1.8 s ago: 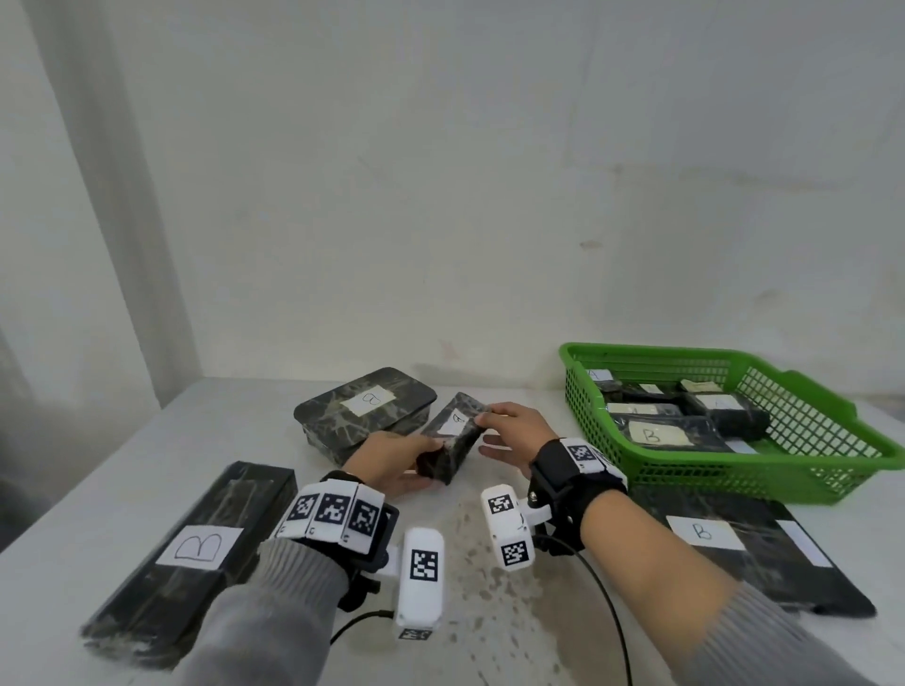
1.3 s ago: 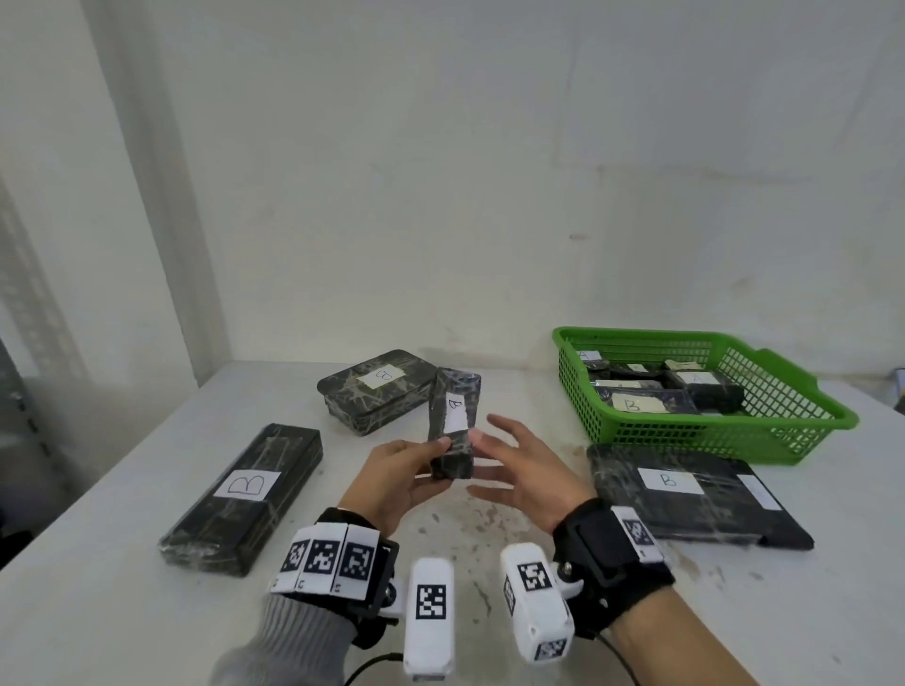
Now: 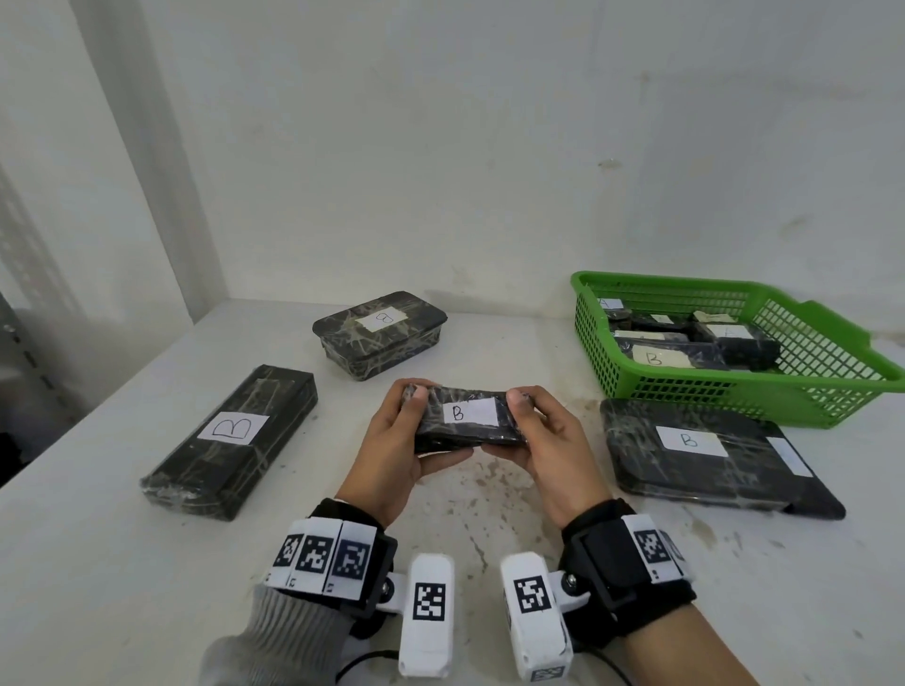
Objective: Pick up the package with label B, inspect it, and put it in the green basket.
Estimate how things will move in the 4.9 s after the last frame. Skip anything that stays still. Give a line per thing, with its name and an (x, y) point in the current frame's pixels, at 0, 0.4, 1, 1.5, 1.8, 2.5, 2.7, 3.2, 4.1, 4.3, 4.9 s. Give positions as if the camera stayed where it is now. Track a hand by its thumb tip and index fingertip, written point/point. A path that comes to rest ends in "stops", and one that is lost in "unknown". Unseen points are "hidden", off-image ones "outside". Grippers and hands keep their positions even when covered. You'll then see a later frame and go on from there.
small black wrapped package with white B label: (468, 419) (473, 422) (472, 414) (471, 406) (473, 400) (477, 404) (468, 401) (469, 401) (475, 406) (480, 402) (468, 396)
left hand: (425, 390)/(442, 393) (441, 397)/(443, 404) (443, 387)/(435, 401) (457, 399)/(444, 386) (460, 406)/(445, 375) (461, 420)/(451, 386) (455, 410)/(444, 380) (431, 386)/(440, 372) (443, 399)/(444, 368) (423, 365)/(433, 365) (421, 379)/(434, 369)
right hand: (510, 393)/(496, 403) (513, 390)/(498, 409) (499, 386)/(503, 410) (503, 397)/(504, 394) (507, 395)/(503, 382) (483, 416)/(505, 392) (505, 398)/(498, 379) (516, 392)/(500, 378) (519, 383)/(511, 394) (520, 378)/(518, 378) (522, 385)/(507, 369)

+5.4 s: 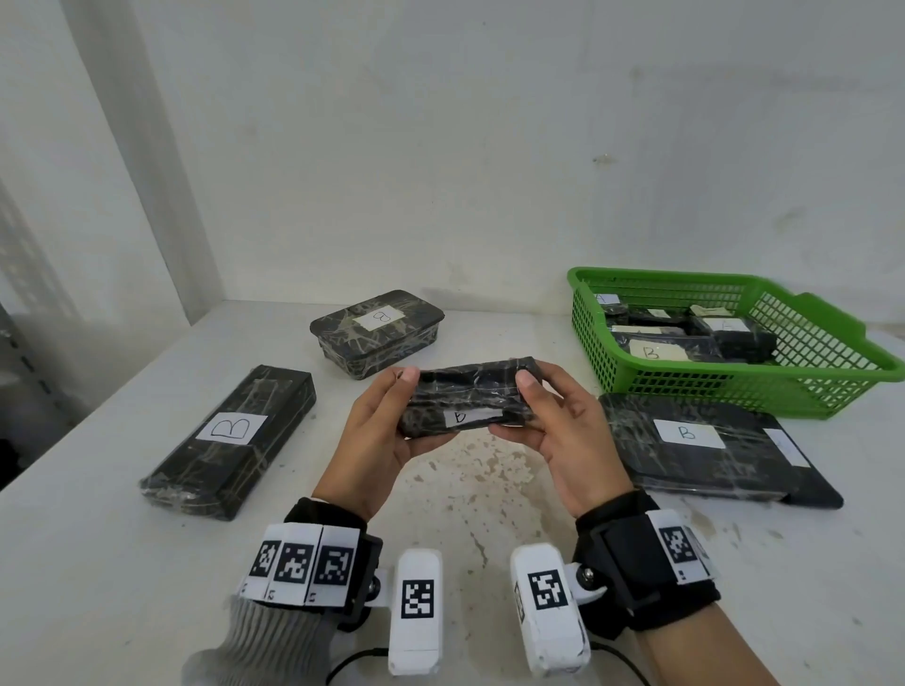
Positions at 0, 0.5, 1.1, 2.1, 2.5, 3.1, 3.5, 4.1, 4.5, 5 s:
small black wrapped package with white B label: (470, 396) (478, 412) (475, 419) (478, 402) (471, 391) (469, 389) (466, 402) (463, 409) stops
left hand: (413, 365)/(436, 376) (437, 389)/(424, 408) (446, 400)/(424, 416) (456, 412)/(449, 387) (451, 434)/(435, 391) (418, 381)/(424, 354) (417, 381)/(426, 380) (432, 394)/(421, 392) (433, 401)/(425, 398) (424, 391)/(425, 399)
right hand: (524, 377)/(511, 367) (525, 369)/(530, 400) (490, 391)/(510, 402) (519, 372)/(512, 376) (532, 368)/(500, 368) (526, 372)/(512, 371) (521, 378)/(522, 390) (499, 386)/(499, 393) (484, 402)/(490, 407) (483, 396)/(492, 409)

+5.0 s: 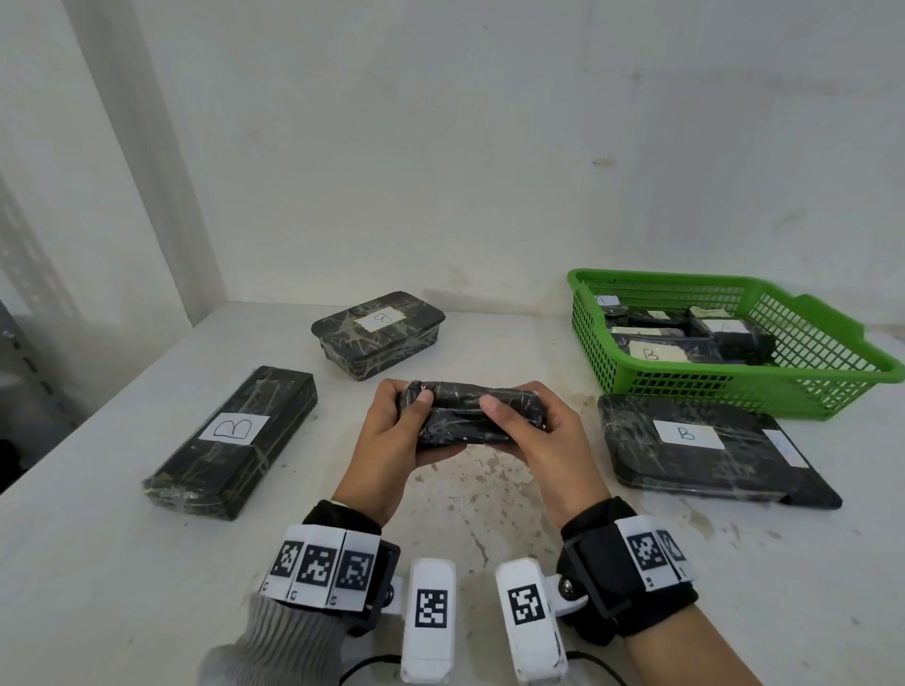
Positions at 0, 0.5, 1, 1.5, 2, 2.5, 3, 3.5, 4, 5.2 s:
small black wrapped package with white B label: (470, 413) (472, 409) (463, 395) (455, 386) (457, 399) (468, 404) (470, 412) (476, 410) (476, 402) (485, 369)
left hand: (425, 392)/(426, 399) (438, 391)/(422, 397) (421, 386)/(413, 363) (389, 356)/(438, 364) (412, 369)/(429, 376) (431, 378)/(436, 384) (446, 388)/(436, 390) (455, 400)/(440, 389) (460, 408)/(444, 387) (445, 368)/(418, 337)
right hand: (483, 397)/(492, 410) (504, 387)/(493, 401) (509, 393)/(507, 354) (495, 403)/(505, 347) (500, 399)/(496, 377) (515, 383)/(510, 378) (500, 391)/(516, 406) (492, 398)/(520, 410) (494, 404)/(520, 394) (538, 373)/(500, 357)

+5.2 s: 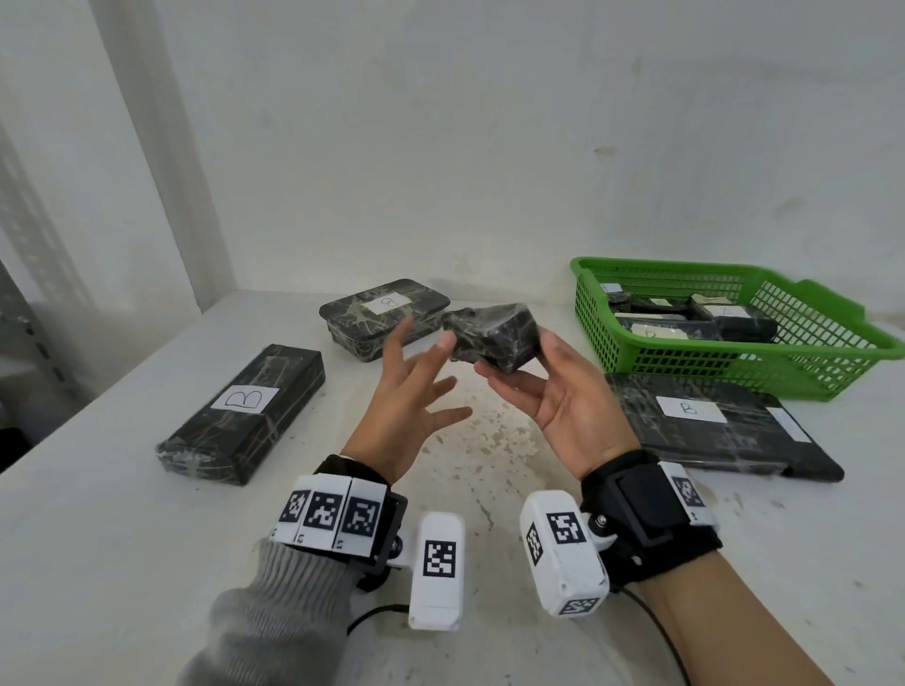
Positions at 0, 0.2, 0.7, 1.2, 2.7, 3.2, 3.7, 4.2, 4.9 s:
small black wrapped package with white B label: (491, 335) (479, 350) (487, 360) (485, 370) (473, 343) (484, 365) (483, 351) (495, 368) (495, 377)
left hand: (453, 330)/(425, 309) (477, 354)/(468, 306) (472, 363)/(488, 344) (494, 385)/(492, 365) (445, 364)/(473, 336) (455, 345)/(449, 302) (479, 374)/(468, 321) (480, 380)/(481, 339) (483, 388)/(484, 353)
right hand: (542, 337)/(505, 325) (515, 353)/(491, 329) (504, 355)/(489, 346) (501, 352)/(501, 379) (527, 333)/(497, 343) (483, 400)/(497, 332) (506, 338)/(497, 309) (511, 343)/(497, 344) (498, 349)/(504, 375)

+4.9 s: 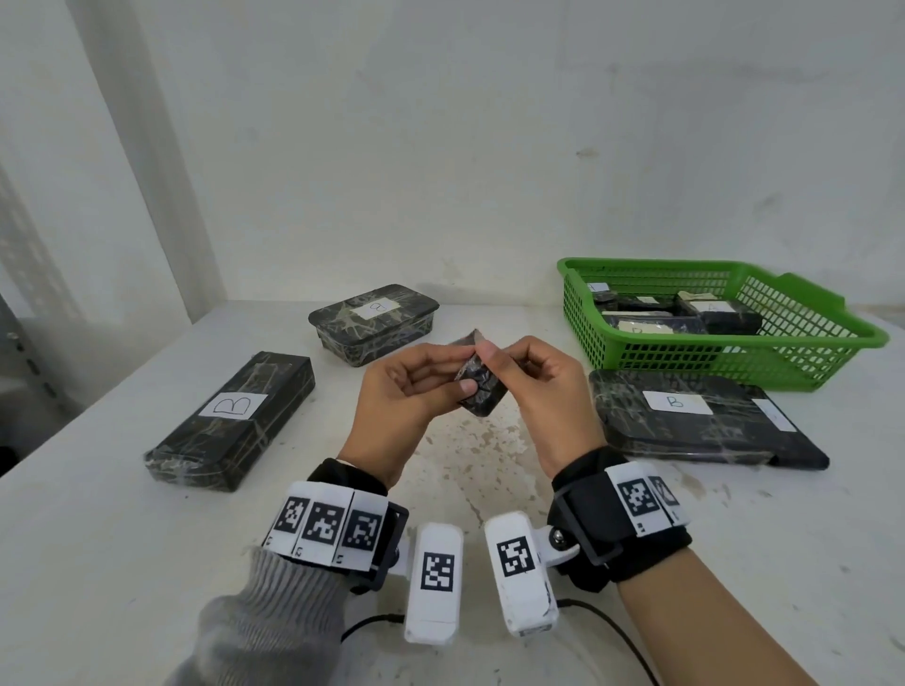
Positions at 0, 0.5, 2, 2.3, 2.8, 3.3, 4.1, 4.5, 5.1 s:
small black wrapped package with white B label: (479, 375) (475, 363) (478, 340) (581, 305) (768, 275) (779, 327) (761, 337) (755, 345) (752, 345)
left hand: (468, 386)/(468, 351) (450, 362)/(460, 338) (433, 332)/(430, 316) (548, 293)/(534, 285) (604, 293)/(583, 278) (595, 321)/(584, 296) (597, 321)/(595, 290) (594, 324)/(589, 294) (593, 322)/(588, 294)
right hand: (481, 347)/(489, 373) (475, 362)/(478, 355) (538, 328)/(534, 327) (642, 289)/(635, 297) (818, 242)/(828, 258) (819, 299)/(831, 306) (812, 318)/(815, 314) (803, 322)/(803, 322) (802, 333)/(799, 328)

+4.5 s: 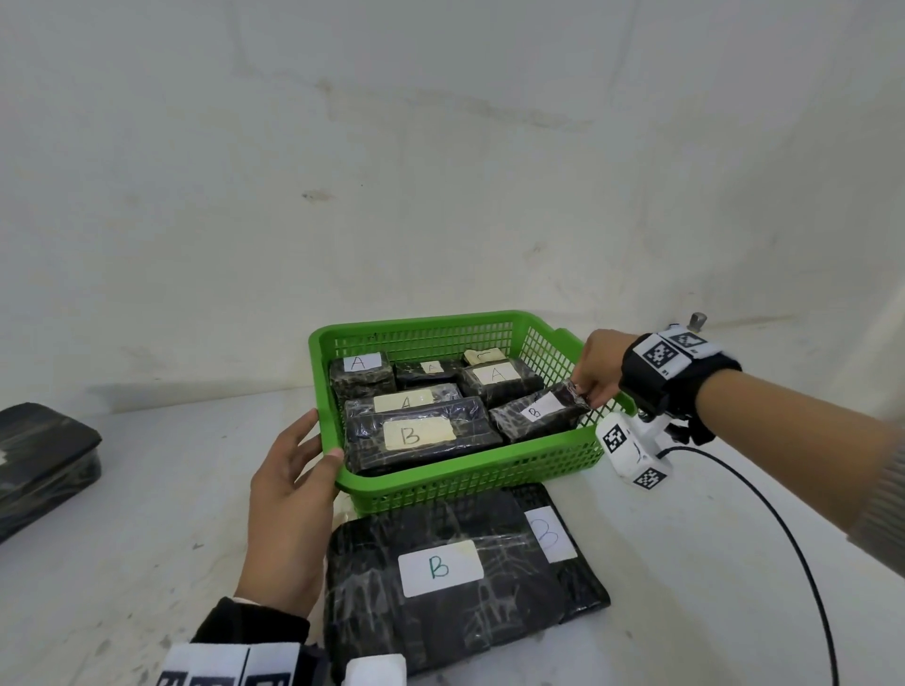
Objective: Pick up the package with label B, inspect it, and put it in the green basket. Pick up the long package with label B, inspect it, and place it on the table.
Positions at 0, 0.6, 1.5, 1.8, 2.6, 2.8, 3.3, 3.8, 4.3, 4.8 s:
left hand: (336, 451)/(327, 405) (334, 449)/(326, 405) outside unknown
right hand: (578, 388)/(578, 388) (577, 403)/(576, 391) (131, 676)/(143, 685) outside unknown

